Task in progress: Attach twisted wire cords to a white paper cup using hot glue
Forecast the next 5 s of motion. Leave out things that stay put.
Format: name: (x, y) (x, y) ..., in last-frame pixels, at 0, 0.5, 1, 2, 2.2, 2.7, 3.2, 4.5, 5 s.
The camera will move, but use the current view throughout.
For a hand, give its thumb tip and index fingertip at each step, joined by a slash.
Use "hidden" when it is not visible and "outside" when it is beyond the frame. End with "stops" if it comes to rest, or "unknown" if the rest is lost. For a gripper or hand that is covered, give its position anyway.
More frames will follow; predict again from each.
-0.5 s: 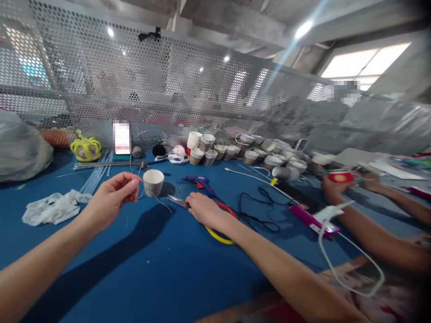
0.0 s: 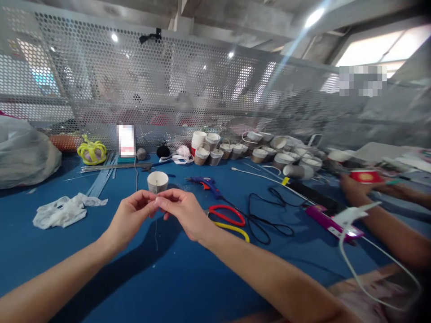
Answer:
thin twisted silver wire cord: (156, 198) (169, 204) (179, 195) (164, 199) (164, 200) (162, 202) (160, 203) stops
left hand: (161, 200)/(158, 202) (175, 208)/(169, 209) (171, 208)/(173, 215) (160, 207)/(163, 205) (159, 204)/(161, 208) (157, 204)/(156, 206) (158, 199)/(155, 205) stops
right hand: (156, 199)/(155, 198) (171, 200)/(172, 201) (182, 190)/(187, 194) (172, 205)/(171, 202) (171, 205)/(170, 204) (169, 206)/(168, 206) (167, 208)/(164, 205) (163, 206)/(164, 209) (159, 211)/(163, 210)

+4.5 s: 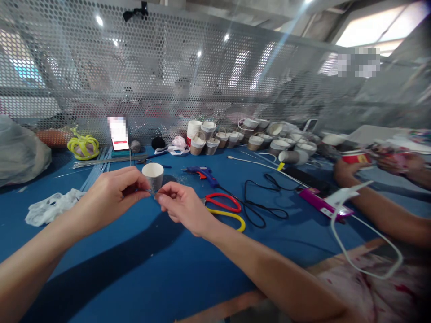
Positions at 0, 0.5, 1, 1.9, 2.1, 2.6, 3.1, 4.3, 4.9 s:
thin twisted silver wire cord: (152, 193) (153, 195) (153, 194) (151, 197) (151, 197) (151, 198) (151, 198) (154, 199) (152, 204)
left hand: (148, 190)/(146, 193) (148, 190)/(146, 195) (150, 191)/(146, 194) (145, 193)/(144, 199) (145, 192)/(144, 198) (143, 192)/(144, 198) (144, 192)/(145, 199) (147, 197)/(146, 203) (147, 193)/(147, 201)
right hand: (157, 196)/(158, 199) (153, 201)/(157, 200) (154, 200)/(157, 204) (156, 204)/(156, 207) (156, 202)/(154, 205) (153, 205)/(155, 208) (154, 205)/(154, 210) (163, 200)/(160, 209) (159, 210)/(156, 220)

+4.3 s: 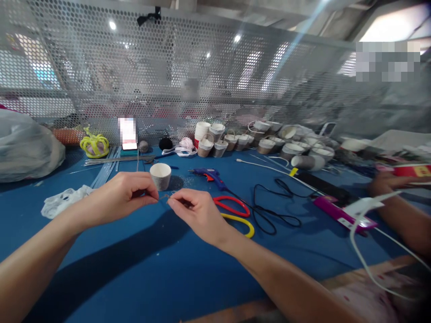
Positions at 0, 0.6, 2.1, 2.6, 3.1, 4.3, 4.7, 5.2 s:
thin twisted silver wire cord: (162, 199) (161, 204) (166, 201) (165, 201) (166, 208) (170, 203) (168, 210) (174, 204)
left hand: (156, 196)/(154, 203) (156, 193)/(156, 201) (160, 200)/(158, 207) (160, 199)/(159, 204) (160, 202)/(161, 208) (166, 203)/(162, 208) (166, 204)/(166, 210) (168, 206)/(167, 212)
right hand: (171, 201)/(168, 210) (168, 211)/(165, 220) (174, 204)/(173, 214) (172, 205)/(171, 214) (172, 213)/(172, 222) (176, 204)/(175, 212) (175, 214)/(176, 225) (179, 203)/(178, 211)

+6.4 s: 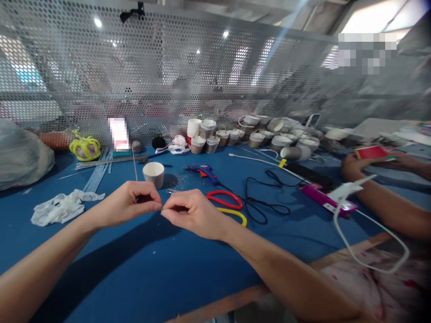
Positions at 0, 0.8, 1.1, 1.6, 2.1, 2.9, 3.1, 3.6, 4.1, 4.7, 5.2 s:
thin twisted silver wire cord: (162, 208) (164, 201) (168, 199) (160, 200) (167, 190) (164, 196) stops
left hand: (161, 204)/(158, 210) (162, 199)/(158, 206) (165, 201)/(165, 208) (160, 198)/(157, 203) (165, 194)/(165, 194) (166, 201)/(160, 206) (165, 204)/(159, 209) (166, 203)/(161, 208) (164, 199)/(158, 204) stops
right hand: (166, 210)/(166, 219) (168, 202)/(169, 209) (171, 199)/(169, 206) (166, 203)/(163, 208) (167, 193)/(167, 197) (172, 185)/(166, 185) (169, 192)/(161, 191) (165, 195)/(168, 200) (173, 183)/(165, 190) (163, 198)/(168, 200) (168, 192)/(164, 192)

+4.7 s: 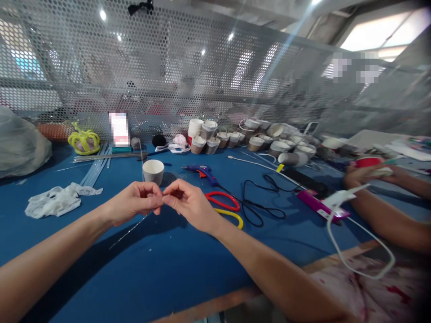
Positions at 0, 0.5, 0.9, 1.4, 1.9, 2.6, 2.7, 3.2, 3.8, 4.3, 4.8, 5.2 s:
right hand: (164, 196)/(168, 198) (169, 190)/(164, 190) (172, 183)/(170, 195) (172, 184)/(176, 202) (169, 189)/(172, 197) (165, 193)/(169, 198) (166, 191)/(170, 197) (167, 191)/(170, 198) (166, 192)/(172, 203) (171, 185)/(165, 187) (178, 180)/(178, 192) (169, 190)/(166, 191)

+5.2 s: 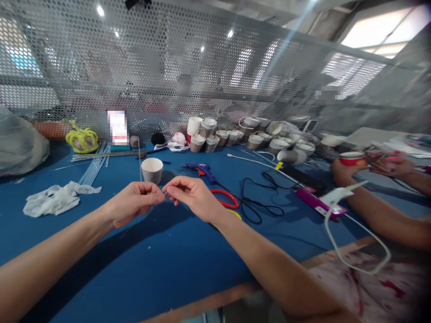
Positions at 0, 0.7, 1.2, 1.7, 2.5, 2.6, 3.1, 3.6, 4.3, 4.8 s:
thin twisted silver wire cord: (164, 194) (167, 196) (161, 193) (151, 192) (153, 207) (153, 208) (148, 210) (152, 206) (149, 206) (148, 204)
left hand: (168, 195)/(160, 200) (169, 201)/(164, 205) (162, 186)/(161, 190) (153, 184)/(150, 190) (158, 209)/(151, 213) (157, 209)/(149, 213) (150, 210)/(146, 214) (153, 208)/(149, 212) (152, 209)/(149, 211) (151, 205)/(145, 211)
right hand: (167, 188)/(165, 189) (167, 188)/(172, 198) (157, 196)/(157, 201) (149, 196)/(150, 199) (149, 202)/(156, 205) (149, 201)/(157, 205) (148, 202)/(150, 202) (150, 198)/(155, 205) (148, 200)/(152, 204) (147, 198)/(150, 201)

